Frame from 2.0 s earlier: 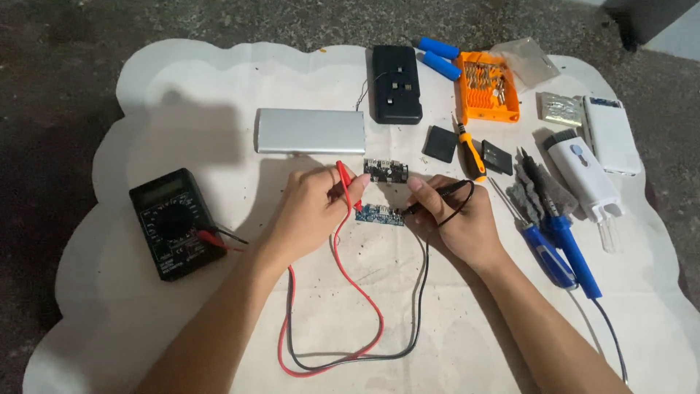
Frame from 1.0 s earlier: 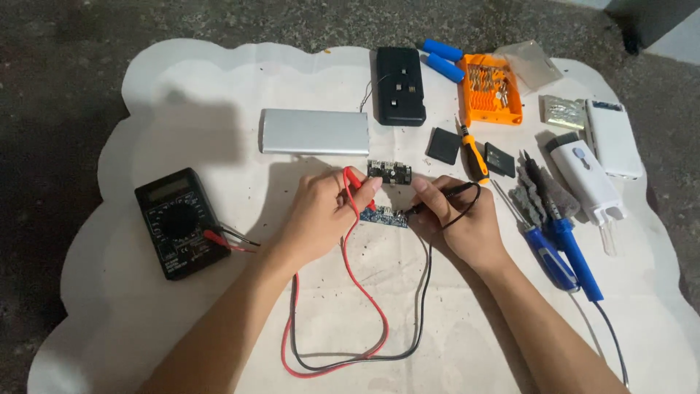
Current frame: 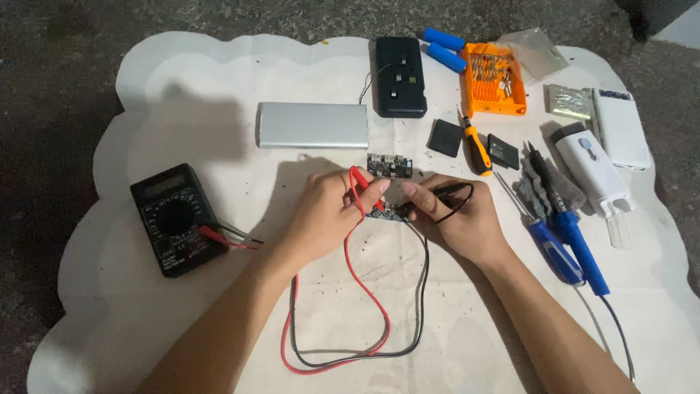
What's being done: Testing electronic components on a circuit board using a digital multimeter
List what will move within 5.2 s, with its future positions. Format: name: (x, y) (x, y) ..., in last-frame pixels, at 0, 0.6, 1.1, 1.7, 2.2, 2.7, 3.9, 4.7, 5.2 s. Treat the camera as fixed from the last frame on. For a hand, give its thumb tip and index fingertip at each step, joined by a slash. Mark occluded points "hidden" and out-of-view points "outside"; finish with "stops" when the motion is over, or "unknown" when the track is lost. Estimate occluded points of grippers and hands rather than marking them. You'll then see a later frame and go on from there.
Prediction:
red multimeter probe: (366, 188) (369, 189) (370, 188) (370, 189) (373, 189) (373, 190) (350, 175) (339, 161) (351, 172)
black multimeter probe: (431, 197) (432, 197) (435, 194) (435, 195) (435, 196) (433, 195) (447, 187) (440, 154) (462, 197)
left hand: (382, 183)/(377, 197) (384, 186)/(377, 198) (386, 184)/(379, 195) (386, 186)/(378, 197) (386, 185)/(381, 196) (388, 187)/(381, 198) (370, 168)/(369, 182) (354, 150)/(355, 179) (368, 166)/(367, 188)
right hand: (405, 185)/(409, 202) (407, 181)/(410, 202) (411, 178)/(413, 203) (410, 179)/(413, 198) (409, 182)/(412, 202) (407, 184)/(411, 200) (429, 167)/(422, 192) (454, 164)/(435, 143) (463, 202)/(452, 190)

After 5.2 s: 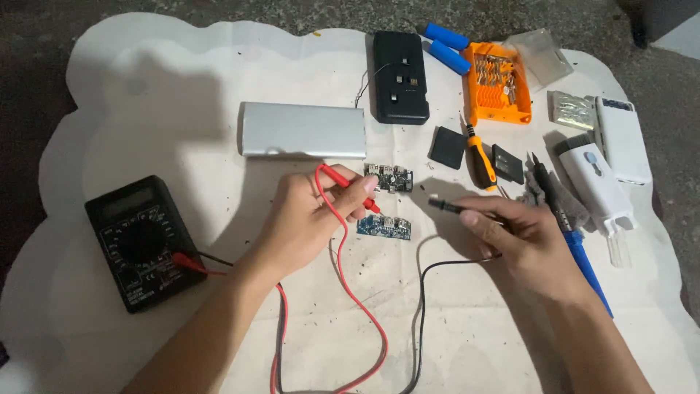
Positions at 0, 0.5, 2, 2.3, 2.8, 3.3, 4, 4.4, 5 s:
red multimeter probe: (349, 188) (348, 188) (367, 223) (384, 231) (359, 198) (368, 205) (354, 199) stops
black multimeter probe: (465, 212) (462, 199) (422, 231) (420, 234) (462, 231) stops
left hand: (369, 183)/(367, 206) (369, 184)/(364, 210) (397, 213)/(402, 209) (411, 230)/(418, 220) (367, 175)/(381, 183) (388, 189)/(391, 200) (370, 189)/(366, 193) (367, 186)/(365, 192) (363, 187)/(361, 200)
right hand: (467, 218)/(454, 204) (498, 211)/(451, 187) (450, 251)/(438, 240) (445, 241)/(423, 241) (454, 230)/(454, 227) (452, 229)/(450, 228) (450, 231)/(449, 229) (448, 232)/(447, 225) (443, 232)/(444, 224)

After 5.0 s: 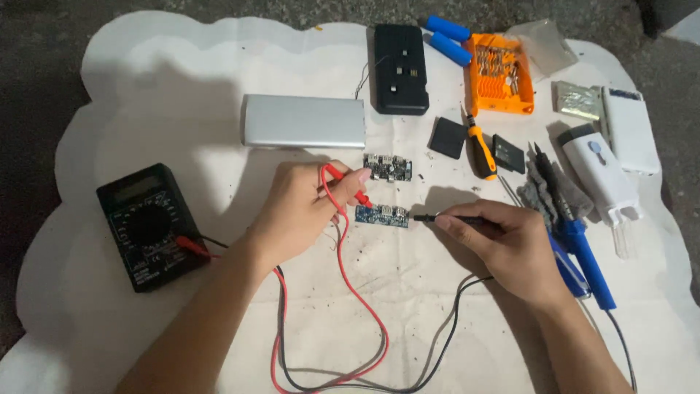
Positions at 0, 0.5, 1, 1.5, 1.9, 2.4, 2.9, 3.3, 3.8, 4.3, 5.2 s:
red multimeter probe: (349, 186) (349, 186) (350, 189) (351, 189) (355, 191) (353, 186) (352, 187) (347, 184) (342, 184) (334, 182) (332, 182)
black multimeter probe: (455, 220) (454, 221) (425, 234) (415, 241) (390, 244) (390, 240) (398, 244) (426, 244) (445, 249) (450, 244) (418, 217)
left hand: (359, 175)/(358, 188) (362, 174)/(360, 190) (365, 177)/(339, 209) (365, 177)/(332, 207) (369, 181)/(334, 208) (371, 178)/(347, 209) (367, 174)/(339, 209) (360, 173)/(356, 200) (353, 169)/(355, 191) (345, 162)/(348, 189) (344, 164)/(342, 190)
right hand: (440, 220)/(441, 213) (443, 218)/(441, 213) (412, 236)/(412, 226) (409, 245)/(409, 226) (394, 265)/(391, 241) (384, 254)/(392, 241) (393, 252)/(395, 233) (408, 250)/(403, 231) (426, 246)/(420, 240) (432, 241)/(425, 235) (398, 215)/(394, 206)

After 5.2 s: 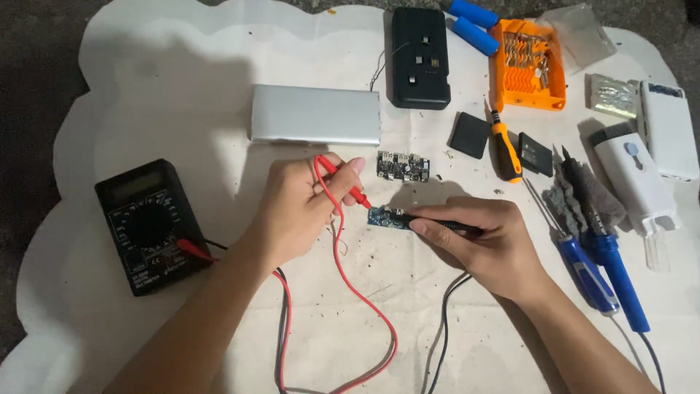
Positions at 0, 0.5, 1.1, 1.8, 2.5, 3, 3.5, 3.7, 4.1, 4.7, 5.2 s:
red multimeter probe: (345, 182) (345, 182) (344, 180) (345, 184) (345, 185) (348, 184) (358, 193) stops
black multimeter probe: (436, 223) (439, 224) (439, 223) (438, 224) (449, 216) (460, 220) (457, 223) (455, 225) (444, 224) (454, 213) (460, 220)
left hand: (358, 163)/(355, 191) (358, 163)/(354, 190) (355, 164)/(351, 186) (358, 165)/(358, 188) (358, 170)/(354, 189) (359, 171)/(354, 192) (368, 179)/(364, 199) (367, 179)/(364, 198) (376, 178)/(369, 198) (374, 178)/(371, 195) (373, 173)/(372, 194)
right hand: (414, 220)/(411, 210) (414, 221)/(411, 212) (415, 222)/(411, 210) (416, 222)/(410, 211) (425, 213)/(425, 207) (435, 219)/(436, 213) (433, 220)/(430, 219) (429, 221)/(426, 221) (414, 227)/(416, 230) (427, 216)/(424, 225) (444, 223)/(437, 225)

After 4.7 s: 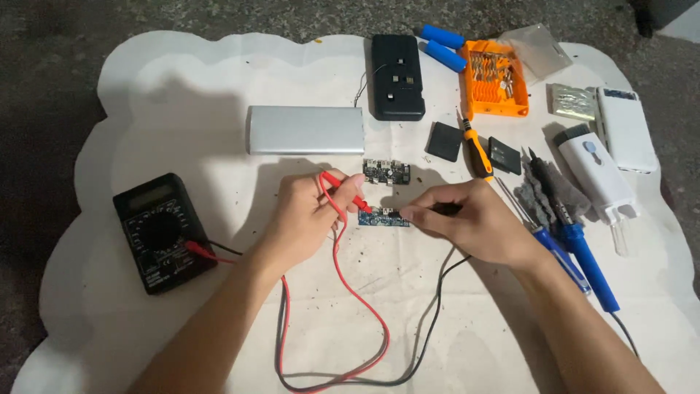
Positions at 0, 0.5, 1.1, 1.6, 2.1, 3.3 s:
red multimeter probe: (347, 192) (348, 192) (356, 197) (358, 198) (355, 194) (360, 201)
left hand: (359, 181)/(358, 197) (358, 176)/(358, 195) (368, 187)/(368, 200) (368, 188)/(370, 201) (363, 184)/(367, 196) (373, 192)/(372, 202)
right hand: (408, 213)/(407, 221) (424, 219)/(419, 221) (426, 216)/(421, 217) (426, 219)/(422, 221) (427, 215)/(420, 216) (423, 210)/(420, 212)

